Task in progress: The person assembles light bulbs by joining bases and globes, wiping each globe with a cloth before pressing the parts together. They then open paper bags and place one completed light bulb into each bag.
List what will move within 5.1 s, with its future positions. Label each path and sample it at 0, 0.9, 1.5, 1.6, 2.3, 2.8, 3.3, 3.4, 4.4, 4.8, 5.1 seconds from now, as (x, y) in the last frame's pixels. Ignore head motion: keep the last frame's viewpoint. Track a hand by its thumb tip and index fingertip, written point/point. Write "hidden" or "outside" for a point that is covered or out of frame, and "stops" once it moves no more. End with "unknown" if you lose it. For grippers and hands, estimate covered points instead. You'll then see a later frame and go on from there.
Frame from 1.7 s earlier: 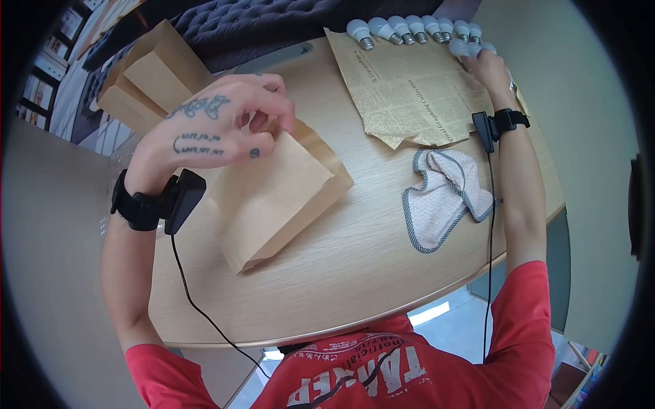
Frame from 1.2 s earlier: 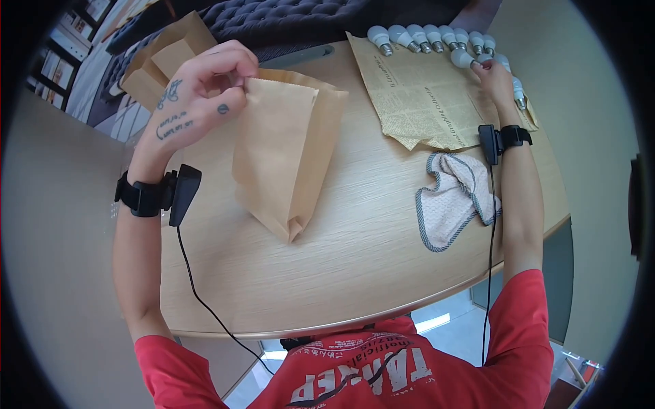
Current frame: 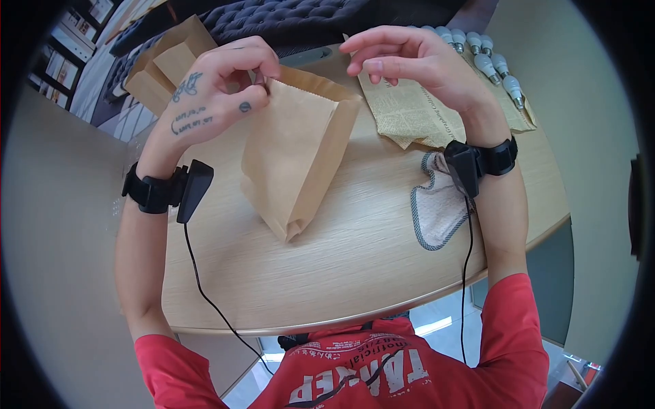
brown paper bag: (299, 151) (300, 152) (299, 154) (300, 154) (302, 157) (301, 162) (301, 165) (300, 164) (248, 145) (246, 142) (242, 138)
white light bulb: (486, 67) (486, 64) (482, 65) (481, 64) (417, 26) (342, 97) hidden hidden hidden hidden hidden
left hand: (259, 94)/(263, 86) (252, 101)/(257, 90) (254, 100)/(259, 93) (255, 100)/(260, 93) (259, 100)/(266, 93) (253, 102)/(263, 95) (262, 101)/(273, 92) (257, 101)/(266, 93) (284, 205)/(241, 135) (281, 204)/(229, 137) (275, 186)/(226, 139)
right hand: (370, 67)/(346, 53) (483, 75)/(486, 71) (484, 74)/(488, 71) (484, 75)/(491, 72) (446, 16)/(437, 16) (353, 94)/(342, 86) (367, 82)/(340, 62) (371, 71)/(346, 56) (302, 198)/(269, 132) (303, 200)/(287, 131) (308, 178)/(315, 115)

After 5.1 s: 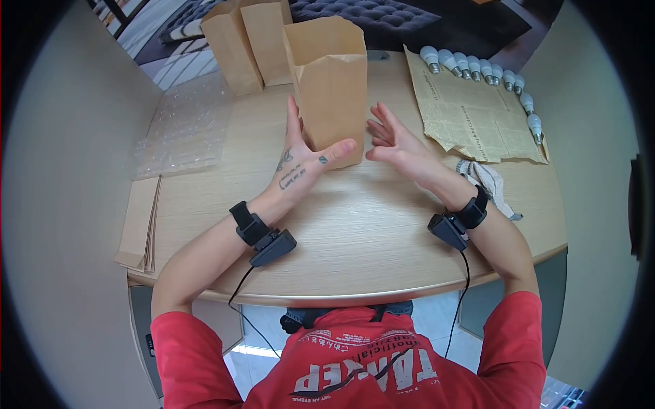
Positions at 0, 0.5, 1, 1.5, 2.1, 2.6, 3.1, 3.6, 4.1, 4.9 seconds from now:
brown paper bag: (331, 97) (344, 63) (314, 42) (312, 39) (306, 40) stops
brown paper bag: (137, 221) (137, 221) (137, 221) (137, 221) (137, 221) (135, 220) (125, 217) (182, 133) (286, 91) (322, 104)
left hand: (355, 144)/(298, 99) (339, 115)/(318, 79) (295, 116)/(277, 90) (170, 149)/(171, 146) (135, 251)/(140, 235) (126, 243)/(126, 234) (111, 229)/(111, 225) (120, 157)/(118, 150) (200, 115)/(194, 105) (240, 110)/(240, 106)
right hand: (369, 152)/(380, 103) (354, 121)/(358, 92) (324, 78)/(339, 66) (317, 67)/(338, 54) (335, 75)/(351, 60) (350, 77)/(359, 62) (354, 85)/(352, 74) (310, 125)/(305, 111) (355, 100)/(359, 82) (400, 104)/(372, 92)

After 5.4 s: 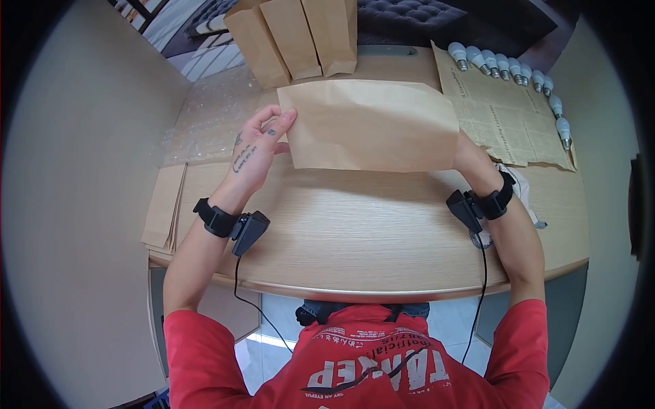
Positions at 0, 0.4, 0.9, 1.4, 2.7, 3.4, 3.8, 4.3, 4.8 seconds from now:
brown paper bag: (368, 126) (361, 123) (363, 99) (379, 106) (371, 117) (374, 127) (370, 148) (397, 163) (406, 159)
left hand: (292, 111)/(293, 119) (276, 105)/(282, 112) (272, 93)/(283, 94) (304, 94)/(307, 105) (300, 122)/(293, 129) (299, 127)/(297, 131) (387, 87)/(418, 83) (390, 88)/(396, 88) (405, 90)/(406, 89)
right hand: (394, 154)/(382, 111) (398, 146)/(392, 113) (403, 104)/(388, 96) (408, 103)/(390, 96) (426, 97)/(413, 92) (417, 98)/(412, 108) (409, 119)/(425, 131) (524, 86)/(526, 87) (562, 138)/(569, 138)

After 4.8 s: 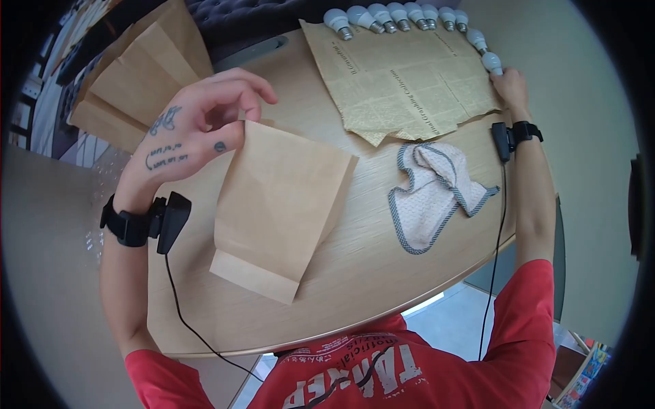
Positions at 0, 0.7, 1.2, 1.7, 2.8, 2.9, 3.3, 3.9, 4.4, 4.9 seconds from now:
brown paper bag: (281, 210) (275, 228) (269, 230) (263, 183) (241, 197) (236, 193) (226, 191) (224, 201) (232, 204) (226, 205)
white light bulb: (493, 64) (337, 115) hidden hidden hidden hidden hidden hidden hidden hidden
white light bulb: (337, 22) (337, 22) (337, 22) (337, 22) (337, 22) (334, 21) (338, 20) (288, 37) (279, 124) hidden
left hand: (239, 132)/(240, 130) (224, 156)/(243, 152) (227, 153)/(237, 147) (185, 108)/(194, 104) (179, 150)/(187, 143) (176, 150)/(182, 142) (159, 166)/(169, 157) (159, 168)/(169, 161) (162, 167)/(172, 158) (167, 170)/(173, 157)
right hand: (493, 74)/(502, 71) (373, 106)/(355, 88) (314, 142)/(287, 134) (320, 112)/(307, 100) (326, 36)/(335, 45) (332, 31)/(351, 31) (335, 33)/(355, 26) (312, 40)/(311, 31) (287, 136)/(268, 122) (302, 94)/(274, 86)

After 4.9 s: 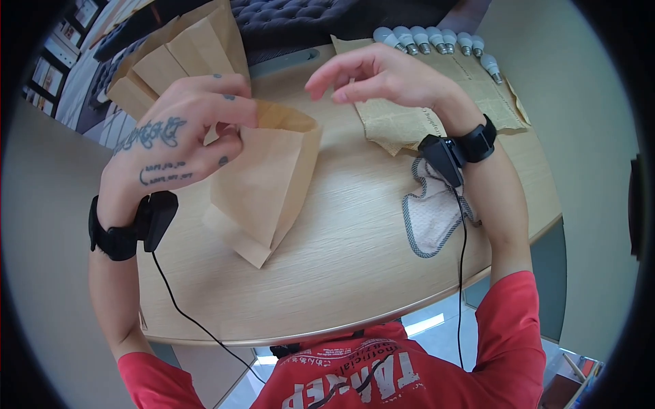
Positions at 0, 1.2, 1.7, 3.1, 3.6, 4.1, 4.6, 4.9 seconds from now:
brown paper bag: (264, 182) (255, 179) (252, 193) (249, 146) (215, 174) (218, 162) (227, 139) (232, 138)
white light bulb: (490, 66) (492, 63) (437, 7) hidden hidden hidden hidden hidden
left hand: (215, 144)/(223, 133) (194, 161)/(207, 147) (199, 160)/(210, 149) (160, 163)/(172, 133) (179, 218)/(208, 194) (169, 184)/(213, 150) (253, 204)/(238, 177) (244, 196)/(235, 180)
right hand: (336, 99)/(313, 90) (490, 72)/(498, 75) (455, 24)/(452, 21) (304, 133)/(279, 112) (276, 202)/(241, 139) (255, 216)/(245, 140) (273, 195)/(289, 184) (273, 195)/(284, 186)

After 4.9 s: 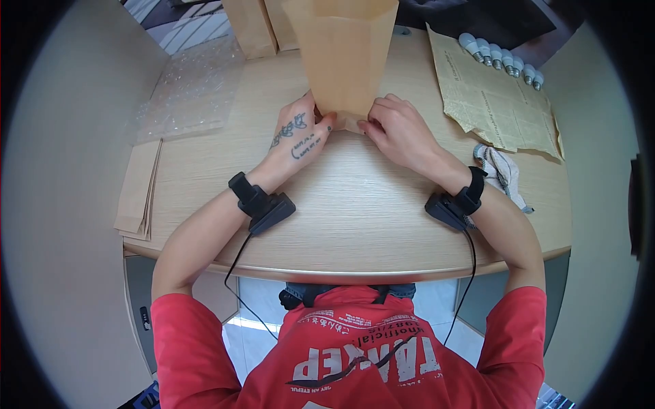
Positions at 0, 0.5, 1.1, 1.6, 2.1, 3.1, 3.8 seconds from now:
brown paper bag: (343, 61) (357, 51) (338, 47) (245, 46) (233, 45) (235, 49) (246, 58)
brown paper bag: (136, 187) (136, 187) (136, 187) (136, 187) (136, 187) (136, 187) (145, 177)
left hand: (335, 116)/(326, 102) (347, 122)/(346, 69) (330, 110)/(325, 80) (245, 97)/(236, 75) (228, 99)/(195, 73) (115, 191)/(116, 185) (123, 209)/(124, 203)
right hand: (364, 124)/(373, 121) (359, 117)/(367, 68) (349, 116)/(343, 83) (278, 104)/(282, 72) (264, 99)/(273, 67) (259, 94)/(274, 70) (292, 100)/(304, 65)

